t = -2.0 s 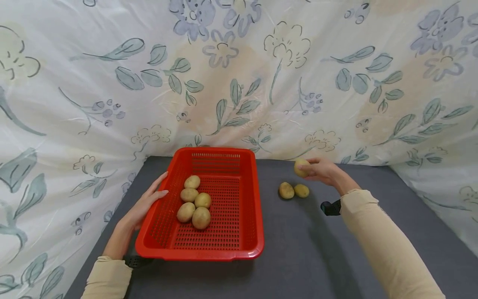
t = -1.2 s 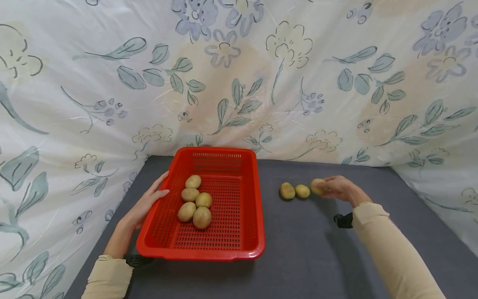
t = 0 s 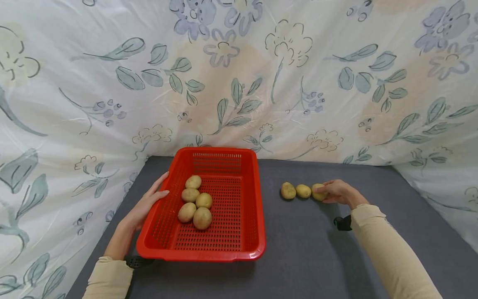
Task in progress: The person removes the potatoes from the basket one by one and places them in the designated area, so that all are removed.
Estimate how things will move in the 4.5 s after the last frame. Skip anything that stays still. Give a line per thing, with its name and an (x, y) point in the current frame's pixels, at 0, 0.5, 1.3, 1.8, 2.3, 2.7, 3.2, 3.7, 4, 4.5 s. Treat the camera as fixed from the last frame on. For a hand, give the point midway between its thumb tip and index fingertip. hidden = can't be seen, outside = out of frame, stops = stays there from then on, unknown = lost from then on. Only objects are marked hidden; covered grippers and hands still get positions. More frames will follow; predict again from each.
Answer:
right hand: (322, 188) (321, 187) (323, 186) (332, 179) (339, 163) (323, 151) (304, 145) (287, 142) (278, 139) (266, 137)

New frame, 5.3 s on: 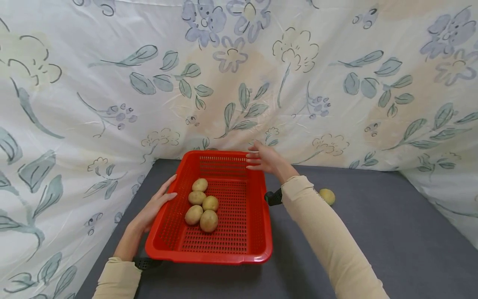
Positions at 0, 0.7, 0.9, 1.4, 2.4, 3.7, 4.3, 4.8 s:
right hand: (252, 145) (233, 153) (228, 155) (219, 162) (207, 170) (198, 182) (199, 183) (203, 178)

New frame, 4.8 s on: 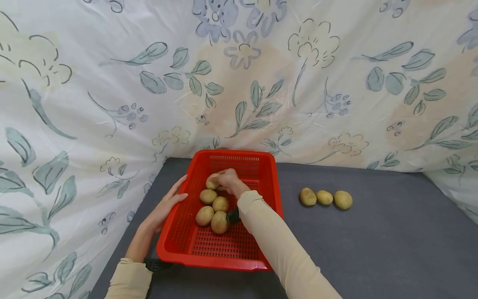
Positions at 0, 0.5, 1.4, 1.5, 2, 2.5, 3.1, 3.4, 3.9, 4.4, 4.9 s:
pale oval potato: (213, 181) (217, 172) (249, 153) (254, 152) (281, 154) (306, 160) (336, 174) (345, 179) (359, 189) (363, 201) (363, 203)
right hand: (214, 178) (219, 168) (251, 149) (257, 147) (284, 149) (312, 156) (342, 169) (351, 174) (364, 184) (369, 196) (367, 199)

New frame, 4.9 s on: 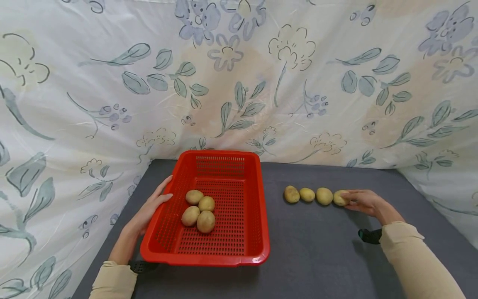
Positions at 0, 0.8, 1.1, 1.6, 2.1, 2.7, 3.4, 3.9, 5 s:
right hand: (346, 193) (346, 193) (345, 193) (346, 190) (352, 187) (357, 168) (329, 145) (302, 142) (267, 144)

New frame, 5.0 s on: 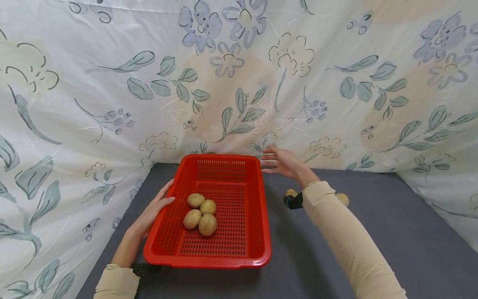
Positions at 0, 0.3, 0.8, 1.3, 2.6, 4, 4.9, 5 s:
right hand: (267, 148) (258, 149) (247, 151) (238, 150) (210, 175) (204, 206) (204, 203) (205, 200)

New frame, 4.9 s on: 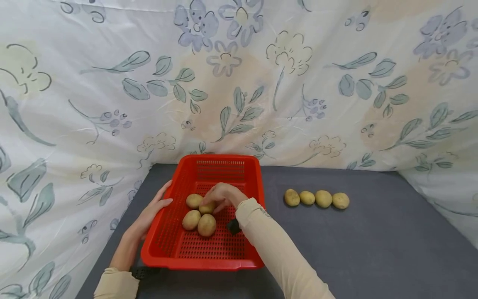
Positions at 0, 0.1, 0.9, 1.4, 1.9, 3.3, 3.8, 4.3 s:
round yellow-brown potato: (207, 207) (208, 204) (216, 185) (227, 177) (240, 167) (289, 190) (293, 203) (295, 216)
right hand: (203, 204) (203, 201) (213, 180) (225, 171) (239, 162) (292, 184) (296, 198) (296, 209)

